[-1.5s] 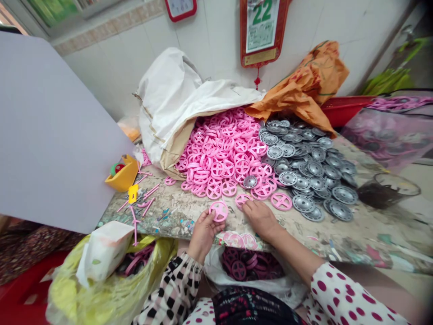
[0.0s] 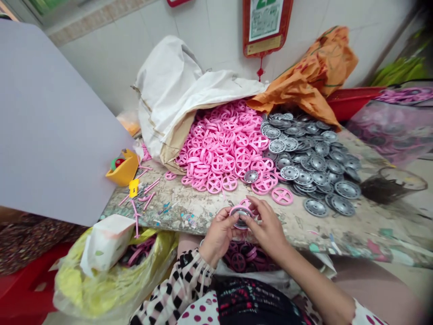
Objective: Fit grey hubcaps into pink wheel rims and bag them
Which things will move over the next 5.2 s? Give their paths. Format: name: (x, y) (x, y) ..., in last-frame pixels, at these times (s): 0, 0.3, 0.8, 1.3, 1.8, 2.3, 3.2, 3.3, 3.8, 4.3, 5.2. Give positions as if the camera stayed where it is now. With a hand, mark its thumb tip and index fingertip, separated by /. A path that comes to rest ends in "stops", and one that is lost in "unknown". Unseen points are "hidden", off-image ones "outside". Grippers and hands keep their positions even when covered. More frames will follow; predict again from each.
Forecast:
pink wheel rim: (247, 204) (247, 204) (246, 206) (231, 214) (229, 210) (233, 212) (238, 243) (240, 246) hidden hidden hidden
grey hubcap: (251, 176) (251, 176) (251, 176) (249, 177) (246, 190) (234, 215) (237, 243) hidden hidden hidden hidden
pink wheel rim: (259, 186) (259, 186) (259, 186) (259, 186) (259, 186) (259, 186) (259, 186) (259, 186) (244, 192) (240, 221) (265, 226)
grey hubcap: (315, 208) (315, 208) (315, 208) (315, 208) (315, 208) (315, 208) (315, 208) (315, 208) (315, 208) (293, 214) (251, 226)
left hand: (241, 214)/(238, 212) (242, 217)/(239, 214) (232, 216)/(230, 212) (230, 212)/(229, 213) (223, 207)/(225, 208) (233, 210)/(230, 209) (241, 249)/(234, 232) (234, 245)/(229, 229) (233, 231)/(232, 225) (240, 224)/(236, 226) (249, 221)/(247, 221)
right hand: (245, 215)/(244, 201) (243, 219)/(240, 213) (248, 217)/(245, 214) (248, 185)/(247, 180) (247, 187)/(246, 183) (239, 212)/(237, 204) (240, 239)/(238, 237) (242, 241)/(238, 238) (247, 201)/(244, 202) (300, 212)/(299, 205) (261, 223)/(252, 213)

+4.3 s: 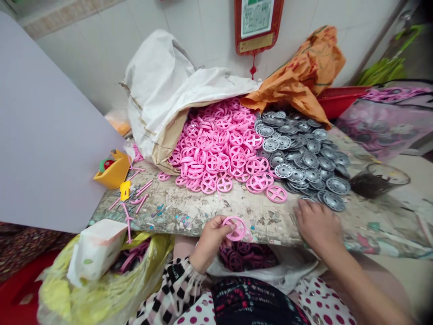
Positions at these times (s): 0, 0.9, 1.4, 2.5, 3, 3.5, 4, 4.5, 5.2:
pink wheel rim: (234, 228) (259, 235) (254, 241) hidden hidden hidden hidden hidden hidden
grey hubcap: (287, 212) (246, 226) (246, 234) hidden hidden hidden hidden hidden hidden
pink wheel rim: hidden hidden (257, 185) (237, 197) (225, 210) (224, 210) (224, 212) (225, 212) (233, 222)
grey hubcap: hidden hidden hidden hidden hidden (264, 183) (264, 181) (261, 183) (233, 224)
pink wheel rim: hidden hidden hidden (249, 189) (236, 205) stops
left hand: (236, 225)/(232, 227) (244, 222)/(242, 221) (249, 232)/(246, 227) (225, 211)/(225, 215) (224, 209)/(219, 214) (219, 210)/(218, 211) (218, 209)/(221, 211) (220, 210)/(220, 210) (233, 215)/(232, 217)
right hand: (293, 209)/(293, 202) (256, 222)/(246, 213) (248, 226)/(243, 222) (243, 205)/(239, 195) (262, 190)/(258, 181) (269, 185)/(268, 177) (262, 186)/(265, 176) (260, 185)/(260, 177) (236, 219)/(231, 212)

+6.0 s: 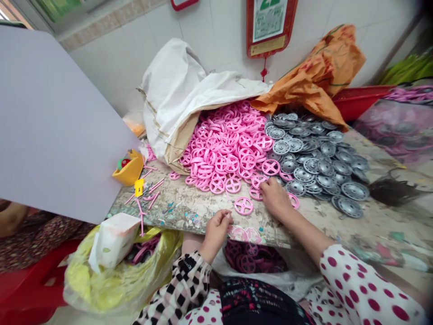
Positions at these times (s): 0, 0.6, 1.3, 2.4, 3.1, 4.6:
pink wheel rim: (244, 206) (233, 214) (233, 213) hidden hidden hidden
grey hubcap: (296, 188) (272, 197) (246, 208) hidden hidden hidden
pink wheel rim: (256, 192) (244, 205) (244, 205) (244, 205) (245, 206) (260, 224)
grey hubcap: (350, 208) (350, 208) (350, 208) (350, 208) (299, 209) (260, 229)
pink wheel rim: (259, 181) (258, 193) stops
grey hubcap: hidden hidden (339, 202) (339, 202) (292, 207) (300, 206)
left hand: (231, 214)/(231, 214) (229, 213)/(225, 213) (231, 214)/(228, 211) (236, 218)/(240, 216) (243, 214)/(245, 217) (260, 224)/(254, 222)
right hand: (262, 188)/(261, 189) (284, 189)/(288, 181) (253, 204)/(250, 197) (299, 213)/(302, 201) (293, 211)/(298, 201) (261, 223)/(260, 218)

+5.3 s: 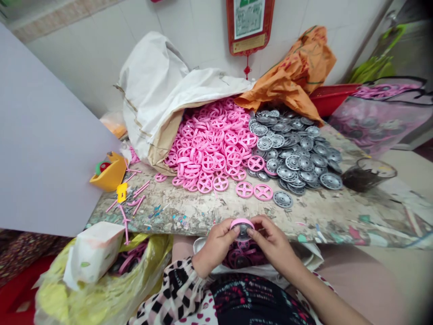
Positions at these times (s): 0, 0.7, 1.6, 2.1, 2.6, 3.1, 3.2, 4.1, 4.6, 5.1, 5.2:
pink wheel rim: (244, 190) (244, 189) (241, 224) (259, 220) (262, 228) (263, 235) (263, 237) hidden hidden hidden hidden
grey hubcap: (283, 200) (283, 200) (281, 197) (262, 219) (263, 230) (263, 237) (263, 240) hidden hidden hidden hidden
pink wheel rim: (263, 192) (263, 192) (263, 192) (263, 192) (263, 192) (263, 192) (263, 192) (245, 214) (246, 209) (250, 204) (251, 204)
left hand: (242, 227)/(247, 226) (226, 228)/(230, 223) (235, 221)/(235, 220) (254, 219)/(253, 216) (261, 226)/(258, 221) (266, 232)/(262, 227) (260, 229)/(256, 219) (240, 224)/(233, 211) (243, 208)/(239, 207) (244, 205)/(243, 204) (244, 205)/(244, 204)
right hand: (248, 229)/(248, 227) (246, 197)/(244, 197) (279, 201)/(281, 195) (271, 213)/(263, 206) (263, 222)/(258, 219) (263, 226)/(263, 228) (262, 230)/(263, 232) (250, 215)/(248, 219) (306, 176)/(307, 173) (275, 190)/(275, 183) (274, 191)/(272, 185)

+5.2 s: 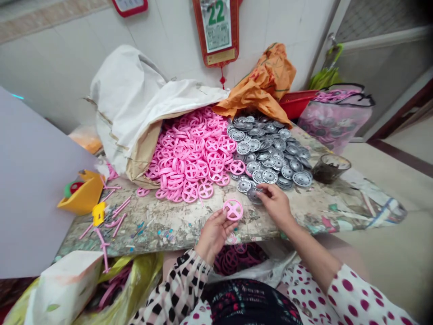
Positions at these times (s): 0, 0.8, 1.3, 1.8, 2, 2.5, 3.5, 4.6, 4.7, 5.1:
pink wheel rim: (233, 209) (236, 222) hidden hidden hidden hidden hidden hidden hidden hidden
grey hubcap: (256, 195) (236, 226) hidden hidden hidden hidden hidden hidden hidden hidden
pink wheel rim: (206, 190) (206, 190) (206, 190) (208, 190) (213, 194) (245, 220) (255, 229) (258, 230) (259, 230) (258, 239)
grey hubcap: hidden (269, 199) (269, 199) (270, 198) (272, 192) (247, 220) (254, 229) (257, 233) (258, 234) (257, 242)
left hand: (229, 211)/(228, 210) (236, 219)/(233, 219) (205, 202)/(208, 197) (209, 197)/(210, 196) (213, 199)/(212, 199) (242, 219)/(238, 217) (256, 230)/(248, 223) (253, 228)/(254, 225) (254, 229)/(256, 225) (252, 234)/(257, 234)
right hand: (254, 193)/(253, 188) (238, 222)/(236, 217) (256, 228)/(251, 221) (266, 204)/(268, 195) (275, 199)/(273, 195) (251, 214)/(246, 208) (257, 224)/(256, 222) (257, 230)/(256, 220) (258, 229)/(255, 221) (257, 235)/(255, 234)

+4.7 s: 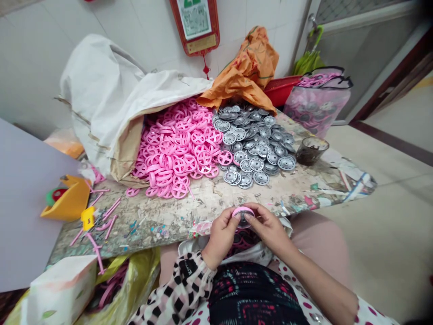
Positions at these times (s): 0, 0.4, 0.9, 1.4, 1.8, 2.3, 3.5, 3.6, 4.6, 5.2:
pink wheel rim: (243, 215) (242, 223) (244, 242) hidden hidden hidden hidden hidden hidden hidden
grey hubcap: (244, 218) (243, 226) (244, 241) hidden hidden hidden hidden hidden hidden hidden
thin pink stick: hidden hidden hidden hidden (195, 190) (238, 221) (144, 217) (137, 217) stops
pink wheel rim: hidden hidden hidden hidden hidden (179, 190) (179, 190) (179, 190) (217, 205) (228, 210)
grey hubcap: (231, 177) (231, 177) (231, 177) (231, 177) (231, 177) (231, 177) (229, 175) (228, 177) (218, 204) (228, 214)
left hand: (241, 215)/(243, 211) (240, 220)/(245, 219) (243, 228)/(247, 223) (192, 198)/(192, 196) (191, 197)/(191, 199) (228, 224)/(229, 226) (151, 212)/(152, 209) (165, 207)/(168, 203) (213, 198)/(219, 197) (224, 204)/(228, 204)
right hand: (245, 214)/(243, 208) (244, 220)/(243, 219) (248, 239)/(249, 236) (290, 224)/(287, 225) (293, 226)/(290, 224) (259, 229)/(254, 214) (229, 181)/(227, 173) (226, 180)/(227, 173) (221, 201)/(218, 193) (227, 204)/(218, 202)

